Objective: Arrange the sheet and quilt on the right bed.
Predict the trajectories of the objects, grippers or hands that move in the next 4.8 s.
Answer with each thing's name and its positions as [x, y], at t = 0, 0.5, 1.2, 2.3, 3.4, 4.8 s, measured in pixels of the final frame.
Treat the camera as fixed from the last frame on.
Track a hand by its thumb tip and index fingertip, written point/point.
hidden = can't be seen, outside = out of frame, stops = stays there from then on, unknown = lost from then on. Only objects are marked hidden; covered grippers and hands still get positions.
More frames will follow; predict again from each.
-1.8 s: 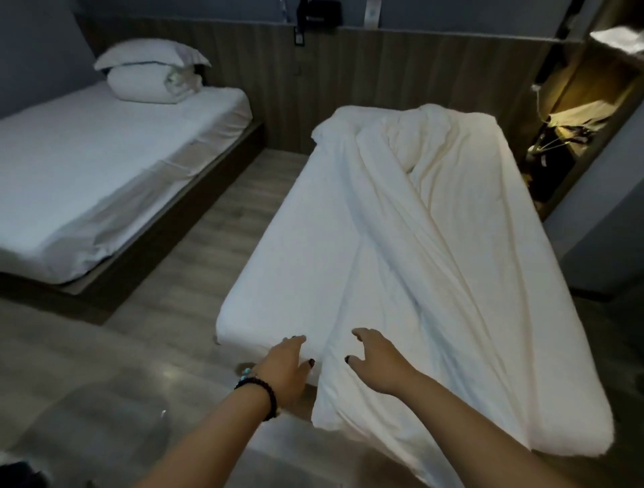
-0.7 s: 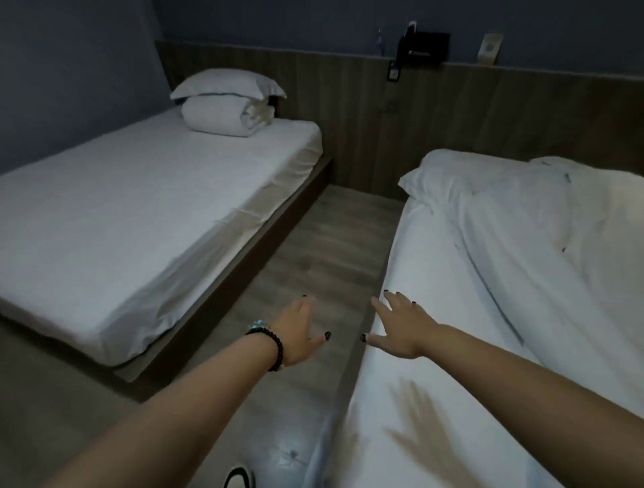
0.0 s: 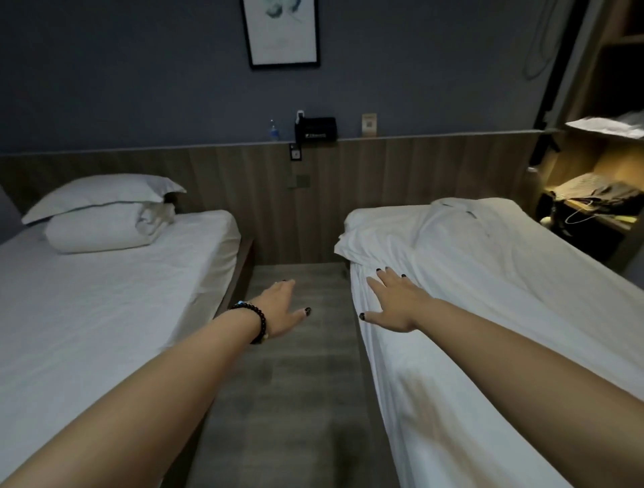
white quilt: [513, 277] [513, 277] [513, 277] [513, 277] [403, 188] [353, 137]
left hand: [309, 308]/[291, 276] [338, 218]/[324, 204] [320, 194]/[319, 196] [359, 212]/[357, 214] [370, 187]/[370, 191] unknown
right hand: [360, 310]/[367, 271] [373, 219]/[381, 191] [341, 190]/[352, 177] [371, 206]/[383, 206] [351, 198]/[373, 192] [356, 139]/[358, 139]

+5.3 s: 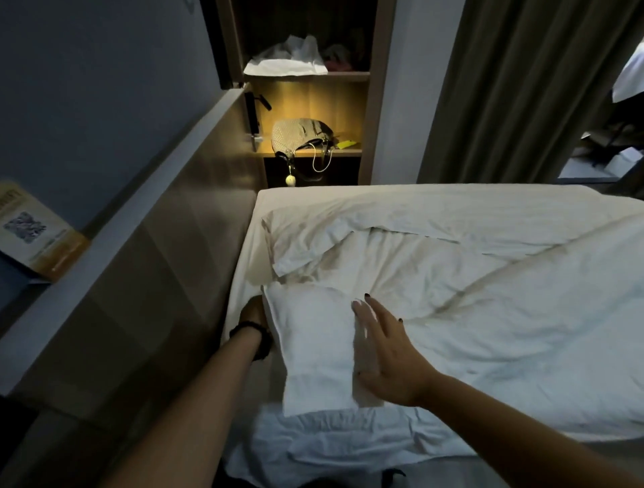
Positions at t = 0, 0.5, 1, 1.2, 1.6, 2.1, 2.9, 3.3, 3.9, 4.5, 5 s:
white quilt: [474, 267] [446, 252] [387, 211] [386, 235] [399, 242] [350, 211] [339, 232] [331, 222] [335, 215] [466, 241] [466, 241]
right hand: [355, 369]/[360, 299] [384, 290]/[379, 273] [332, 231]/[316, 223] [333, 238]/[335, 234] [356, 231]/[353, 234] [292, 95]/[294, 98] [337, 209]/[347, 210] [332, 170]/[336, 172] [296, 221]/[295, 228] [295, 260]/[302, 241] [360, 252]/[374, 232]

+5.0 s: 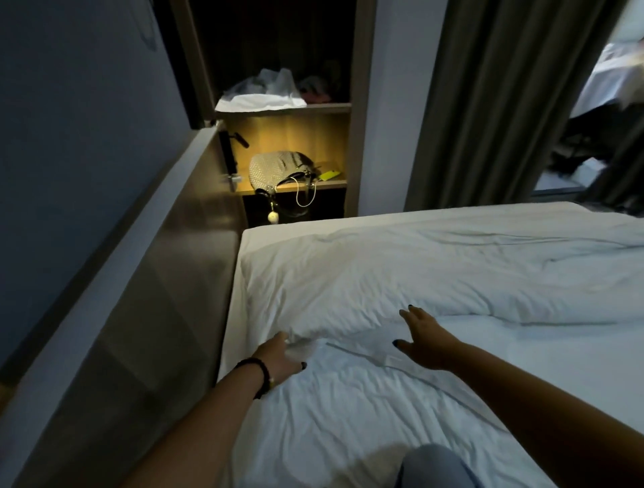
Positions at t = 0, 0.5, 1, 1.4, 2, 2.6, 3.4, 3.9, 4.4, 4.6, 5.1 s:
white pillow: [387, 347] [387, 347] [387, 347] [387, 347] [408, 359] [470, 373] outside hidden hidden hidden hidden
left hand: [308, 362]/[289, 333] [432, 367]/[398, 345] [559, 364]/[517, 347] [534, 368]/[487, 374] [497, 362]/[487, 386] [642, 401]/[616, 425] unknown
right hand: [391, 337]/[401, 304] [534, 374]/[528, 339] [643, 352]/[620, 323] [595, 355]/[577, 335] [593, 385]/[578, 374] outside/[608, 341] unknown

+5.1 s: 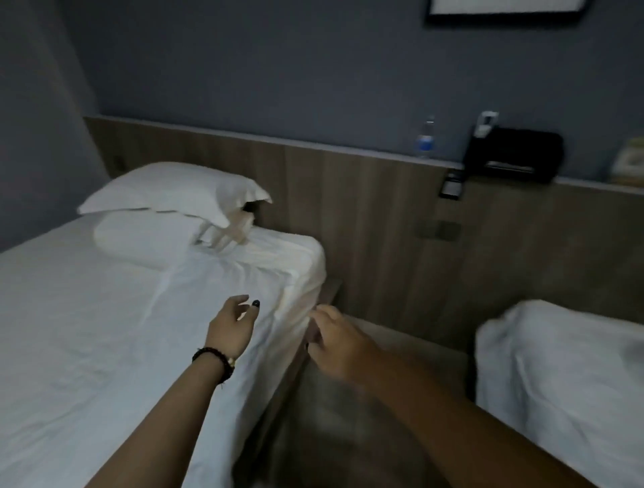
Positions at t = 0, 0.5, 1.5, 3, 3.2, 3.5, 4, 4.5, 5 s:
left hand: [256, 301]/[250, 295] [640, 425]/[628, 428] outside unknown
right hand: [309, 341]/[310, 313] outside outside unknown

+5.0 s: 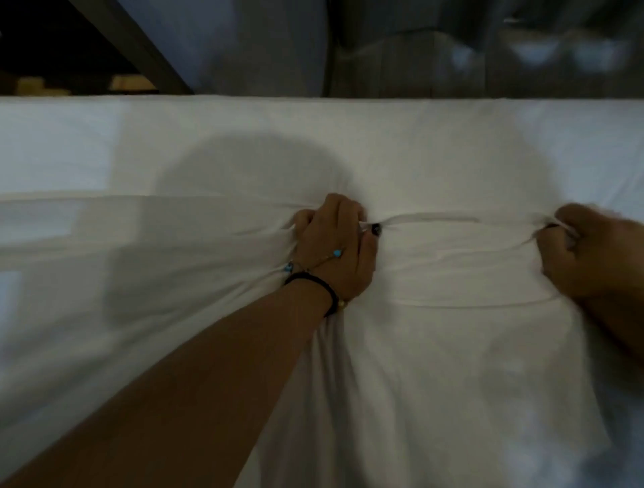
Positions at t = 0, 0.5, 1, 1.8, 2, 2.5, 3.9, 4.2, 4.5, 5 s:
white quilt: [382, 352] [317, 371] [110, 391] [44, 420] [54, 418] outside [180, 308] [192, 370] [192, 370] outside
left hand: [367, 229]/[359, 221] [369, 243]/[351, 200] [73, 338]/[66, 264] outside/[5, 318] outside outside [113, 245]/[127, 212] [99, 291]/[85, 226] [329, 346]/[318, 281] outside
right hand: [542, 225]/[563, 239] [397, 338]/[439, 275] [274, 297]/[295, 252] [120, 374]/[123, 340] [103, 376]/[142, 322] [23, 217]/[70, 219] [177, 188]/[219, 220] [208, 171]/[202, 180] [500, 385]/[544, 309] outside

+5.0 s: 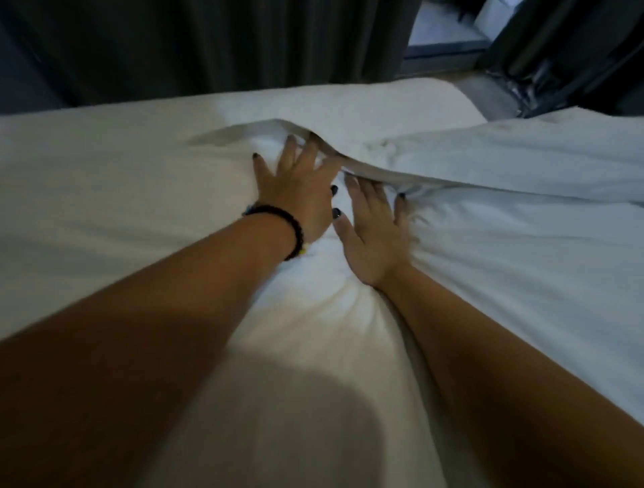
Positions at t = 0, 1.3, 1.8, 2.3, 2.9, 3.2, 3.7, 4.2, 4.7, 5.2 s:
white quilt: [332, 312] [428, 230] [554, 335] [623, 379] [469, 459] [469, 459] [469, 459] [469, 459] [469, 459] hidden
left hand: [332, 190]/[336, 154] [336, 178]/[324, 149] [508, 271]/[475, 215] outside [493, 476]/[444, 381] outside/[321, 423] outside unknown
right hand: [335, 210]/[349, 174] [565, 161]/[588, 139] outside outside outside outside/[511, 410] outside unknown

